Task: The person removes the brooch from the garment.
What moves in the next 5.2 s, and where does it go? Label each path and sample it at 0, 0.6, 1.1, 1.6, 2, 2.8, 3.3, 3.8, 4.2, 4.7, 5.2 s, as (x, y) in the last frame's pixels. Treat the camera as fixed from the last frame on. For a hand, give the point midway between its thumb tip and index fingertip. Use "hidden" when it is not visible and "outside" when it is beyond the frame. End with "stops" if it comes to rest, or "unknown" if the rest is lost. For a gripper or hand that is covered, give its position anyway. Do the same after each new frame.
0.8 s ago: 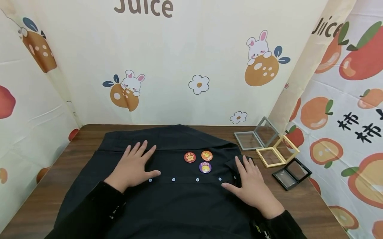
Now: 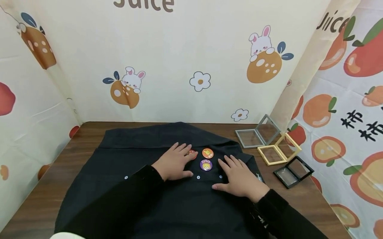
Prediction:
purple round brooch: (206, 165) (206, 165) hidden hidden hidden (205, 155) stops
left hand: (195, 165) (207, 168) (209, 169) (211, 167) (211, 166) (205, 155) (203, 152) (204, 155) (202, 157) stops
right hand: (217, 174) (213, 172) (213, 170) (213, 169) (214, 169) (205, 171) (203, 170) stops

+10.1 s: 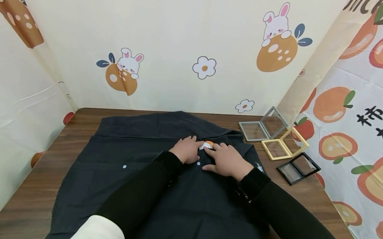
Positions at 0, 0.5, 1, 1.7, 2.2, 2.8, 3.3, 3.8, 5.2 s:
right hand: (204, 159) (206, 152) stops

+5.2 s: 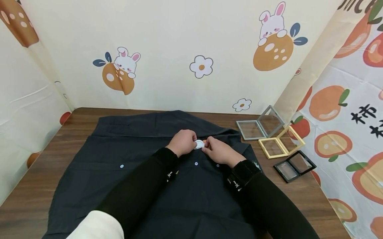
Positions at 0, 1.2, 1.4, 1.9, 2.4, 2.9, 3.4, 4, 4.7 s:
purple round brooch: (199, 144) (194, 142) (194, 144) (192, 146) (192, 146) (191, 146) (189, 149) (194, 159) (194, 174)
left hand: (195, 145) (189, 146) (188, 148) (187, 148) (187, 148) (186, 148) (185, 149) (189, 158) (183, 156)
right hand: (204, 150) (194, 144) (194, 146) (193, 148) (193, 148) (192, 148) (189, 152) (191, 158) (195, 177)

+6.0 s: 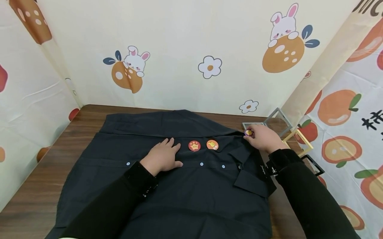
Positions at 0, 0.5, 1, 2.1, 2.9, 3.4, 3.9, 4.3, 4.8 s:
purple round brooch: (250, 133) (256, 124) (255, 130) (258, 133) stops
right hand: (248, 134) (257, 125) (258, 131) (224, 138) (199, 146) (195, 148) (196, 149) (195, 149) (194, 147)

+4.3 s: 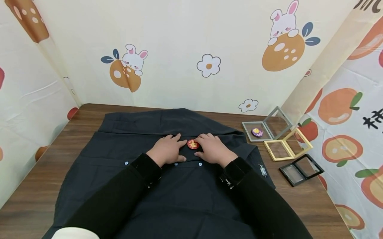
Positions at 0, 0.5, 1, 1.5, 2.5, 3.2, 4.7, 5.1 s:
red round brooch with star: (193, 144) (193, 144) (193, 141) (193, 137) stops
right hand: (194, 148) (192, 146) (193, 144) (194, 138) (193, 138) (194, 144) (191, 146) (191, 146)

